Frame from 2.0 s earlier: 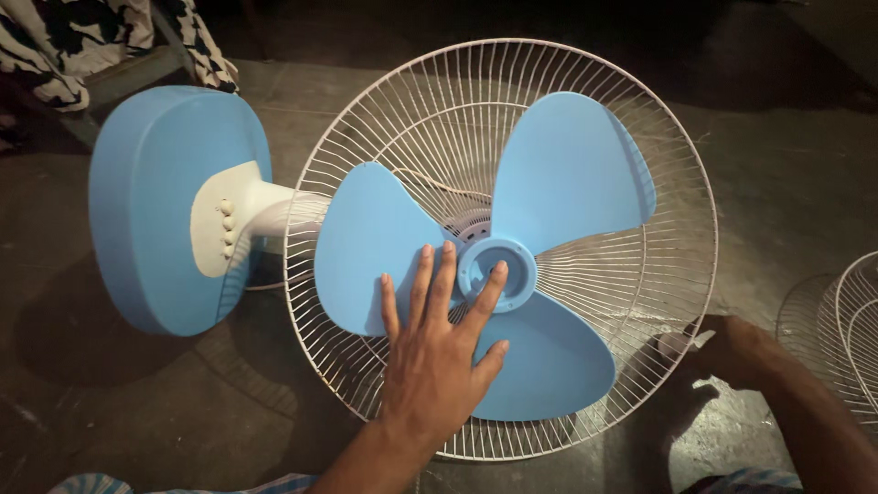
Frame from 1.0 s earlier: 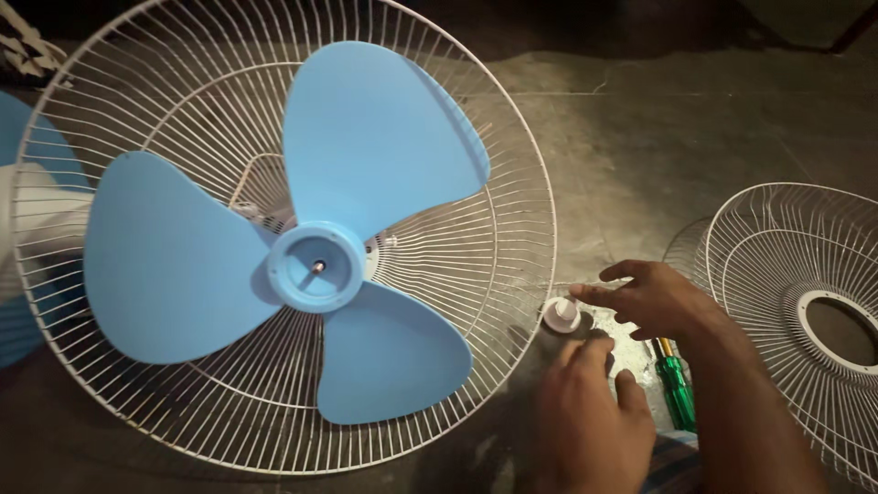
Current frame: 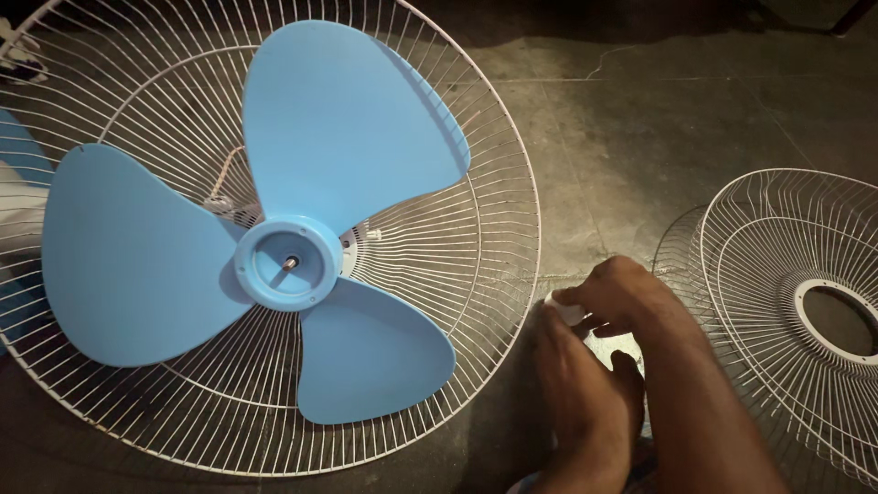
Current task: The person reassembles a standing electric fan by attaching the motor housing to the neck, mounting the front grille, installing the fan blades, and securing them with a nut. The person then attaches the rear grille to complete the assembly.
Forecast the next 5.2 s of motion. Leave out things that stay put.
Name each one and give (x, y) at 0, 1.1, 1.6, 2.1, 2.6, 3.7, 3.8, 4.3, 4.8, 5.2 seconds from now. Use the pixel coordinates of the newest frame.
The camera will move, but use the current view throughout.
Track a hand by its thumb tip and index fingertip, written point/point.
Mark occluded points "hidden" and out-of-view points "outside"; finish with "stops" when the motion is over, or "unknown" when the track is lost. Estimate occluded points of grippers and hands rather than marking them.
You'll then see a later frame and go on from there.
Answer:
white plastic blade nut: (562, 306) (542, 269) (381, 337) (283, 309) (270, 289) (299, 274) (296, 275) (308, 269) stops
left hand: (620, 362)/(552, 309) (522, 267)/(519, 240) (318, 361)/(356, 311) (233, 333)/(264, 309) (231, 312)/(258, 290) (275, 322)/(248, 259) (273, 318)/(245, 253) (276, 323)/(252, 259) (274, 323)/(265, 276) (275, 321)/(264, 271)
right hand: (557, 295)/(576, 308) (576, 242)/(563, 250) (407, 314)/(390, 294) (281, 327)/(291, 285) (244, 351)/(212, 284) (300, 303)/(263, 263) (300, 302)/(260, 264) (310, 303)/(278, 263) stops

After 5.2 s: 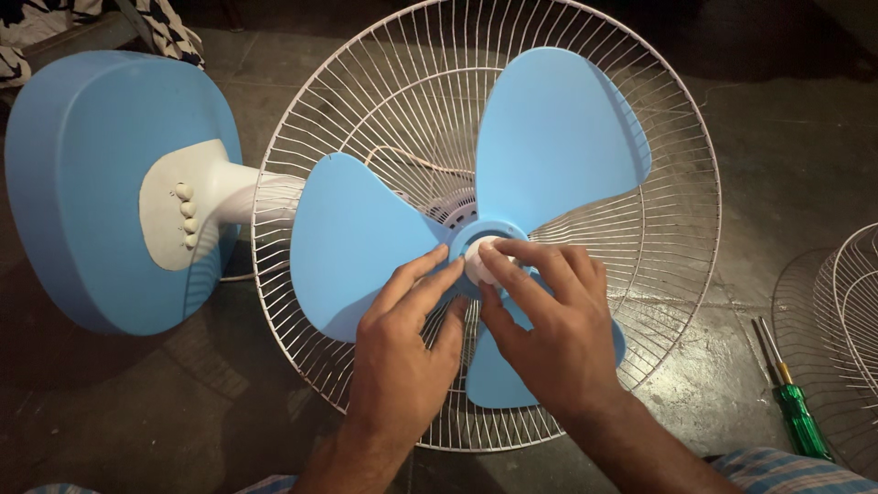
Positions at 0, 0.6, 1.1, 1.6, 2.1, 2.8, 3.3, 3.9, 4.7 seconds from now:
left hand: (464, 305)/(459, 259) (503, 287)/(490, 257) (492, 283)/(491, 257) (499, 281)/(495, 265) (496, 280)/(497, 274) (512, 280)/(494, 269) stops
right hand: (487, 291)/(484, 250) (503, 297)/(492, 221) (546, 281)/(508, 225) (497, 215)/(466, 197) (553, 207)/(524, 197) (708, 300)/(713, 242) (569, 286)/(601, 209) (551, 317)/(542, 294) (545, 288)/(557, 252)

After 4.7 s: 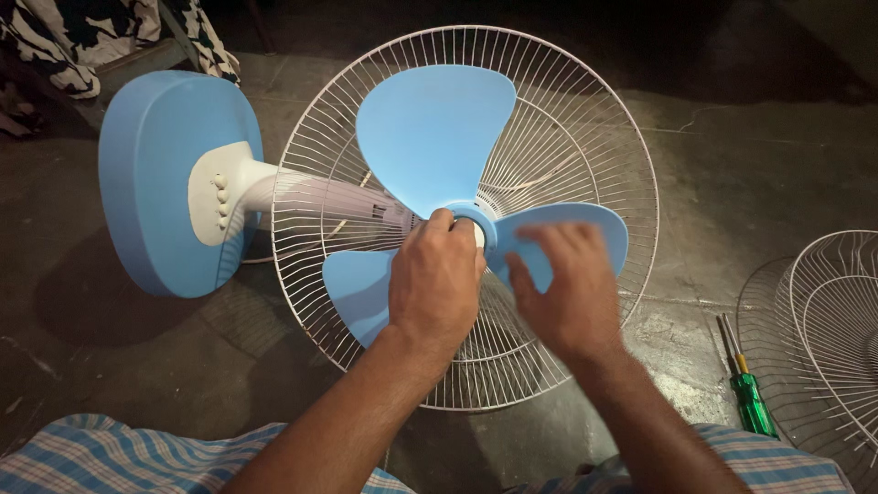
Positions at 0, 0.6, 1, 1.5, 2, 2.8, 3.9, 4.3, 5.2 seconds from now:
right hand: (511, 263)/(522, 234) (548, 268)/(550, 245) (544, 299)/(564, 254) (659, 245)/(678, 216) (582, 257)/(598, 232) (465, 319)/(463, 302) (525, 307)/(532, 256) (475, 332)/(490, 311) (500, 269)/(518, 184)

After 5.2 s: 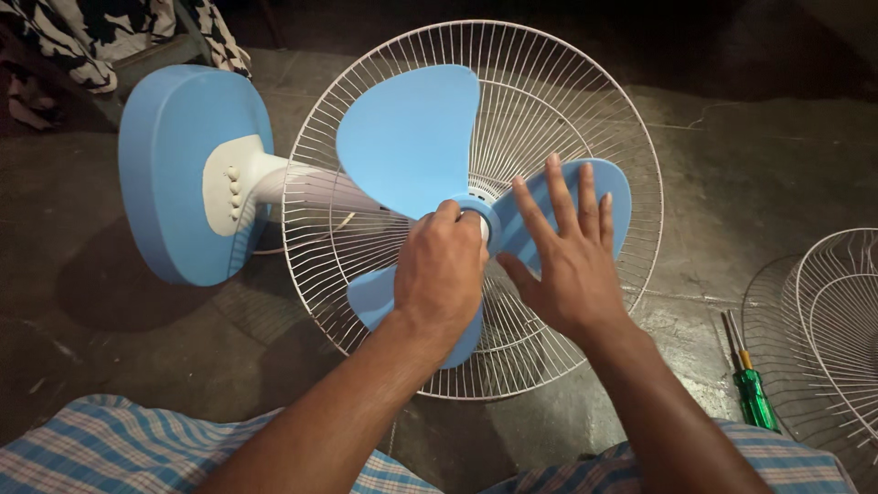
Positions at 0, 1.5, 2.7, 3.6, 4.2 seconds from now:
right hand: (503, 261)/(521, 175) (524, 259)/(530, 182) (483, 309)/(482, 297) (542, 276)/(539, 270) (485, 291)/(486, 276)

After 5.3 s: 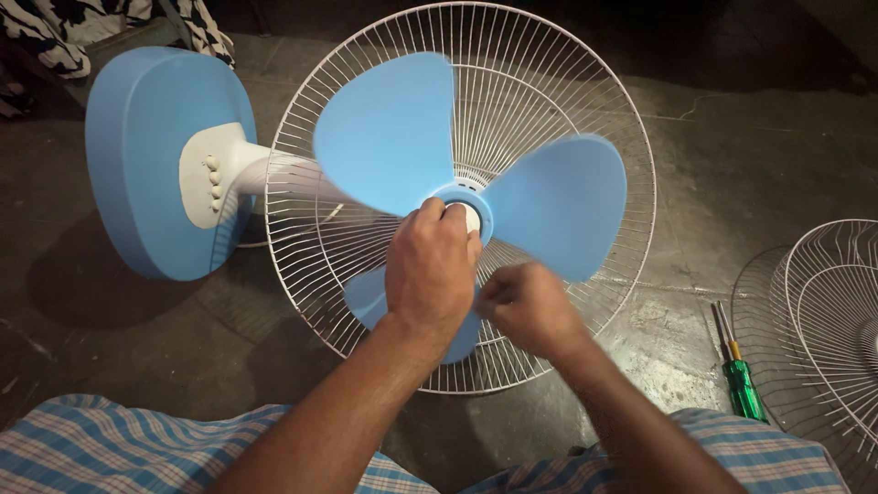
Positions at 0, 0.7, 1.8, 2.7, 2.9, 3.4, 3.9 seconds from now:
right hand: (484, 308)/(481, 300) (520, 255)/(543, 180) (475, 298)/(477, 288) (548, 279)/(546, 270) (501, 317)/(498, 309) (506, 262)/(525, 206) (525, 254)/(563, 152)

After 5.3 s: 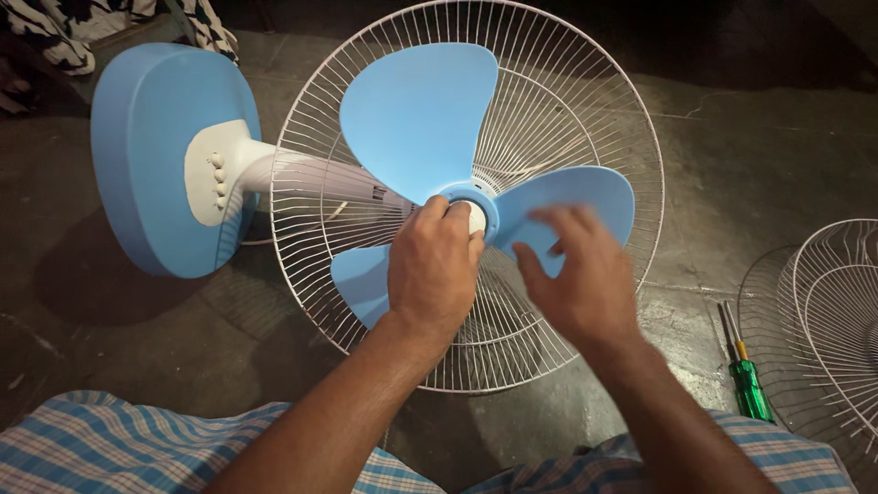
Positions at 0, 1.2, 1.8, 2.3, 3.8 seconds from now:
right hand: (514, 257)/(533, 215) (444, 333)/(448, 314) (531, 246)/(548, 183) (508, 311)/(502, 301) (480, 309)/(482, 291)

